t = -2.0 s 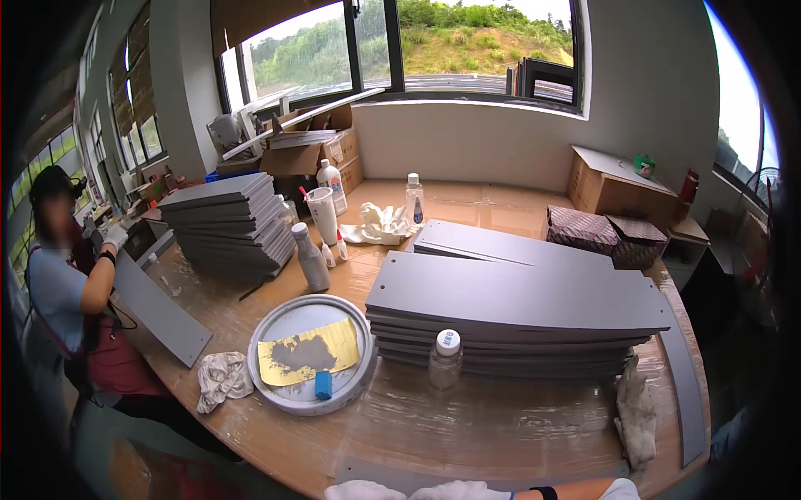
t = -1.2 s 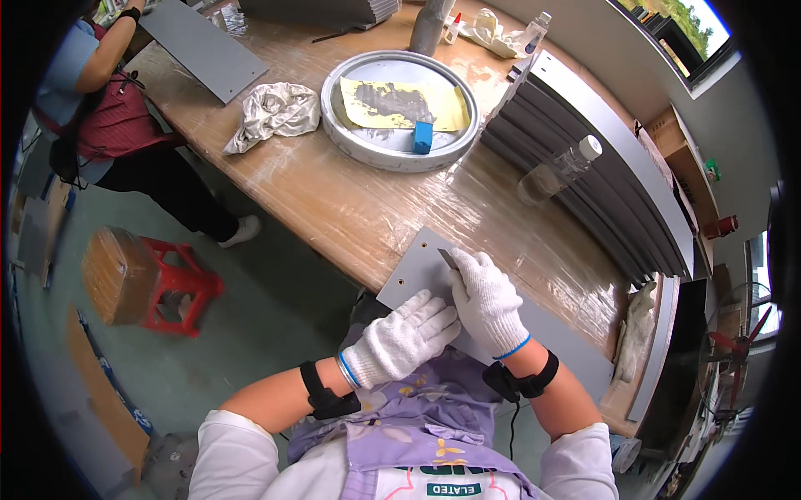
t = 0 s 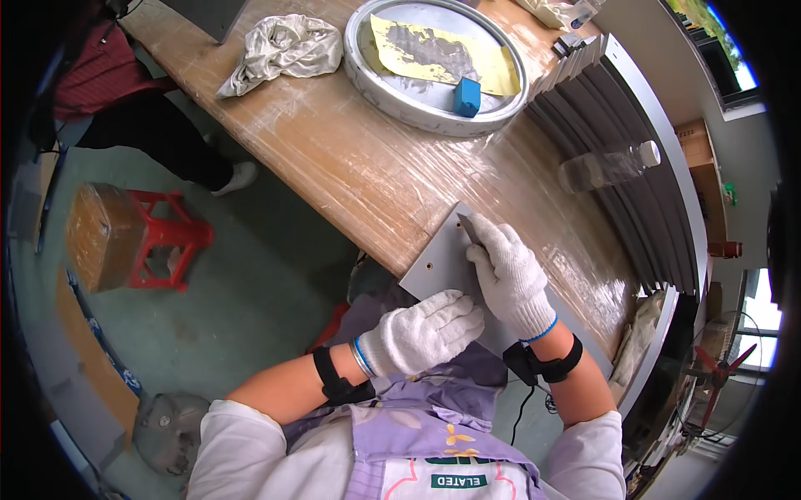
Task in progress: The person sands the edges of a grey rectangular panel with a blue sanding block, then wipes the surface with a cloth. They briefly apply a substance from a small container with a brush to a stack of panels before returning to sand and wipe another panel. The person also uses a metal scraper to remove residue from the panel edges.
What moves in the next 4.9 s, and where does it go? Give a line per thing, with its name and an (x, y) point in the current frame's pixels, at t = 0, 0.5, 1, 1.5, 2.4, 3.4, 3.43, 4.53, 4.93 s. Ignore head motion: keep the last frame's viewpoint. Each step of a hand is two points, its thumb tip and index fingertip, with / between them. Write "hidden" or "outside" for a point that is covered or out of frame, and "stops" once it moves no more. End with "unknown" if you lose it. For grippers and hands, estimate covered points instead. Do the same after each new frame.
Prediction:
grey rectangular panel: (501, 325) (541, 304) (532, 301) (521, 304) (525, 304) (549, 337) (549, 337) (573, 362) (566, 353)
metal scraper blade: (467, 227) (447, 248) (431, 262) (387, 302) hidden (455, 298) (453, 306) (603, 412) (599, 395)
left hand: (451, 344)/(476, 330) (453, 353)/(479, 341) (450, 354)/(477, 342) (438, 347)/(433, 317) (430, 358)/(434, 320) (428, 318)/(411, 256) (440, 324)/(432, 265) (505, 356)/(537, 335) (494, 369)/(536, 336)
right hand: (472, 261)/(463, 227) (473, 281)/(459, 243) (464, 293)/(447, 253) (432, 319)/(407, 281) (444, 312)/(424, 275) (461, 324)/(449, 297) (461, 330)/(450, 302) (587, 416)/(591, 414) (586, 400)/(584, 398)

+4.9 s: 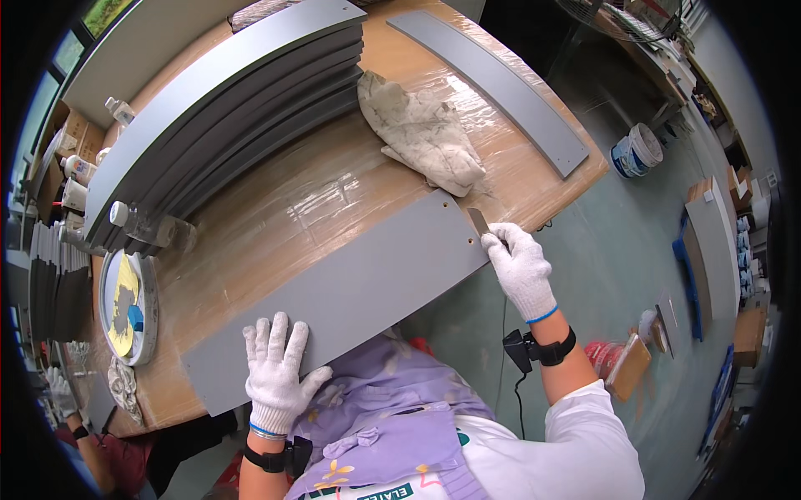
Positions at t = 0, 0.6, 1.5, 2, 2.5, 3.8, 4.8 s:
grey rectangular panel: (340, 294) (285, 336) (275, 339) (288, 334) stops
metal scraper blade: (479, 222) (399, 233) (251, 230) (251, 230) (251, 230) (251, 230) (259, 215)
off-white wiping cloth: (419, 135) (419, 135) (387, 109) (449, 113) (611, 208) (392, 312) (400, 264)
clear plastic bottle with white cap: (154, 229) (154, 229) (154, 229) (154, 229) (153, 223) (175, 455) (153, 299)
left hand: (326, 374)/(300, 328) (219, 366)/(189, 350) (240, 405)/(220, 385) (172, 326)/(141, 303) (173, 207)/(133, 216) (184, 452)/(144, 434) (168, 292)/(137, 279)
right hand: (488, 237)/(491, 232) (429, 237)/(427, 230) (378, 142)/(379, 114) (460, 117)/(468, 91) (630, 215)/(615, 196) (400, 305)/(358, 294) (275, 208)/(282, 201)

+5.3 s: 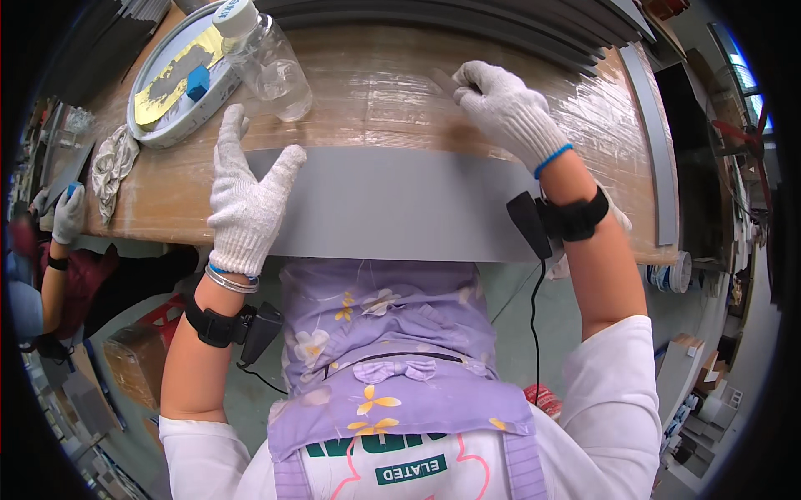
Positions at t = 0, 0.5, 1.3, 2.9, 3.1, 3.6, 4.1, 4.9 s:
grey rectangular panel: (398, 204) (399, 204) (399, 204) (379, 195) (378, 200) (375, 195) (390, 201) (375, 198)
metal scraper blade: (444, 82) (475, 249) (472, 251) hidden hidden (480, 75) (492, 87) (492, 87)
off-white wiping cloth: (616, 219) (616, 219) (616, 219) (616, 219) (616, 219) (616, 219) (574, 215) (542, 229)
clear plastic bottle with white cap: (269, 62) (269, 62) (269, 62) (269, 62) (269, 62) (269, 62) (269, 62) (217, 92)
left hand: (300, 153)/(238, 108) (318, 180)/(283, 138) (317, 181)/(282, 139) (453, 285)/(469, 236) (364, 269)/(356, 215) (220, 261)/(184, 240) (243, 239)/(226, 229) (258, 121)/(207, 80)
right hand: (464, 100)/(469, 93) (500, 250)/(486, 240) (500, 254)/(480, 244) (537, 208)/(524, 206) (537, 206)/(524, 205) (515, 77)/(515, 62) (583, 212)/(598, 177) (565, 220)/(566, 172)

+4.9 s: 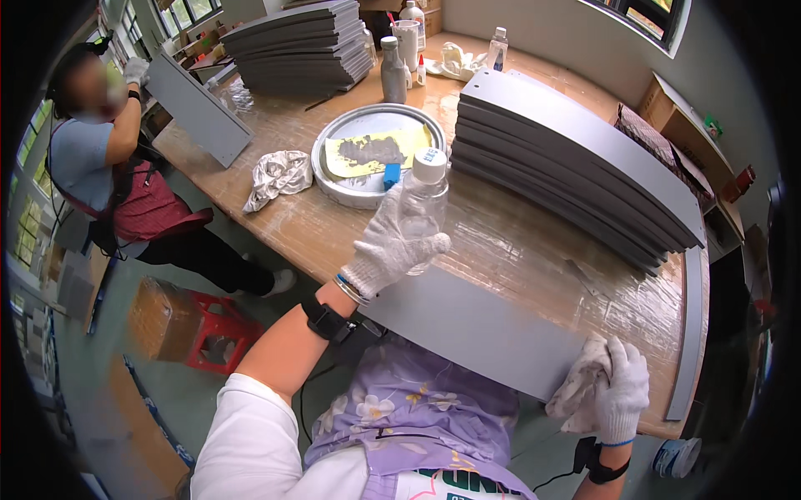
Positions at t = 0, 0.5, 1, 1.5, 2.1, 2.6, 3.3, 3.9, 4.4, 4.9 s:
grey rectangular panel: (482, 332) (482, 332) (482, 332) (482, 332) (482, 332) (482, 332) (482, 332) (496, 357) (515, 320) (509, 362)
off-white wiping cloth: (581, 381) (522, 358) (521, 356) (524, 356) (518, 355) (520, 355) (518, 360) (388, 291) (355, 315) (386, 274)
clear plastic bottle with white cap: (423, 206) (321, 322) (351, 284) (319, 322) (358, 266) (357, 264) (455, 186) stops
left hand: (444, 245)/(416, 190) (317, 348)/(313, 290) (337, 312)/(339, 257) (312, 347)/(312, 290) (342, 293)/(344, 239) (350, 301)/(337, 237) (464, 250)/(434, 199) (475, 359)/(480, 338) (483, 356)/(490, 340) (478, 359)/(487, 348)
right hand: (597, 381)/(609, 347) (532, 373)/(536, 339) (532, 374)/(536, 340) (523, 376)/(544, 334) (514, 375)/(517, 344) (515, 374)/(516, 344) (517, 356)/(516, 335) (403, 278)/(397, 261) (377, 309)/(372, 294) (404, 270)/(400, 258)

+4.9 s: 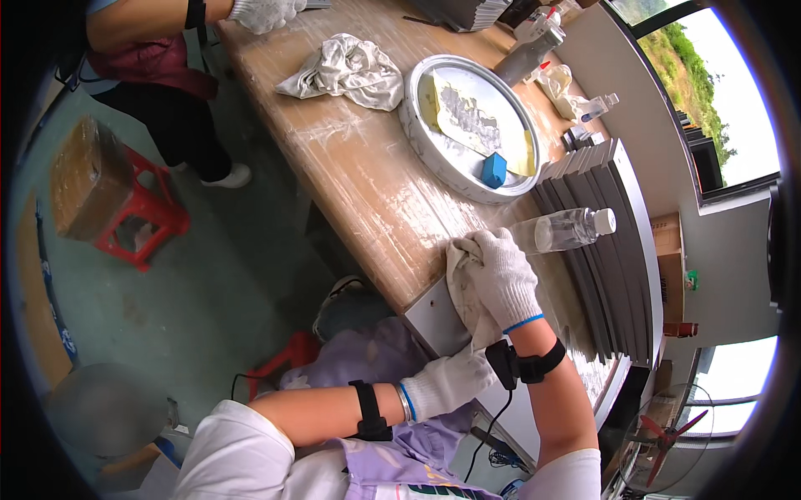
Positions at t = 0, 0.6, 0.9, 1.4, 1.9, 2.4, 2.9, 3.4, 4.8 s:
grey rectangular panel: (498, 395) (519, 349) (516, 353) (506, 393) (481, 370) (475, 368) (502, 385) (511, 391) (514, 394)
off-white wiping cloth: (468, 290) (424, 311) (412, 327) (468, 288) (516, 328) (554, 421) (549, 445) (546, 444) (542, 433)
left hand: (470, 382)/(478, 374) (475, 385)/(487, 368) (473, 379)/(490, 360) (471, 385)/(490, 367) (443, 320)/(449, 270) (446, 286)/(458, 244) (485, 361)/(511, 327) (486, 394)/(517, 365) (490, 396)/(521, 365)
right hand: (457, 276)/(454, 258) (432, 296)/(430, 283) (423, 304)/(425, 287) (471, 255)/(474, 245) (514, 339)/(522, 322) (546, 424)/(554, 422) (538, 450)/(552, 439) (533, 446)/(542, 436) (568, 412)/(571, 411)

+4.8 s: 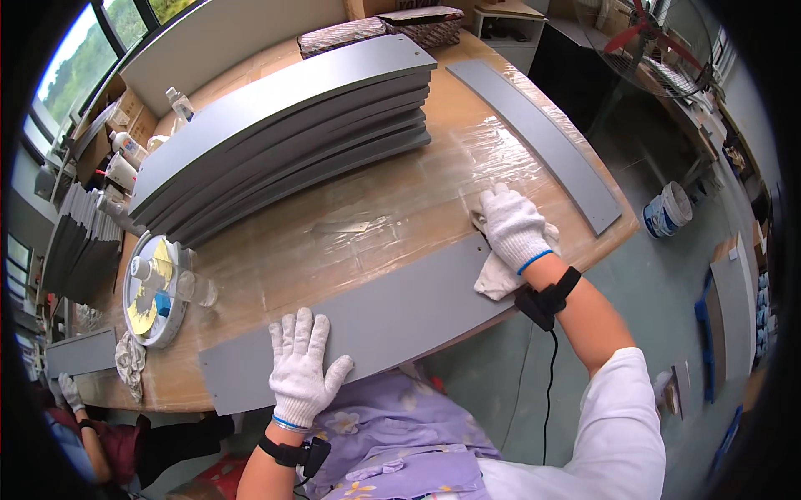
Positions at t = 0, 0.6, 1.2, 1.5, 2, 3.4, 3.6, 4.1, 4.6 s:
grey rectangular panel: (369, 325) (418, 327) (348, 309) (381, 310) (396, 311) (321, 346) (316, 343) (321, 330) (251, 364)
off-white wiping cloth: (501, 262) (514, 281) (514, 280) (537, 310) (548, 382) (502, 376) (485, 365) (410, 311) (296, 357)
left hand: (346, 362)/(319, 319) (447, 273)/(438, 265) (460, 265)/(447, 263) (476, 322)/(462, 315) (507, 386)/(522, 347) (337, 387)/(309, 343) (333, 377)/(309, 338) (298, 326)/(285, 316) (289, 326)/(278, 320)
right hand: (484, 214)/(492, 205) (506, 323)/(504, 308) (506, 324)/(504, 308) (543, 318)/(542, 302) (556, 354)/(546, 346) (494, 368)/(484, 365) (484, 355)/(474, 350) (460, 308)/(441, 299) (263, 326)/(249, 305)

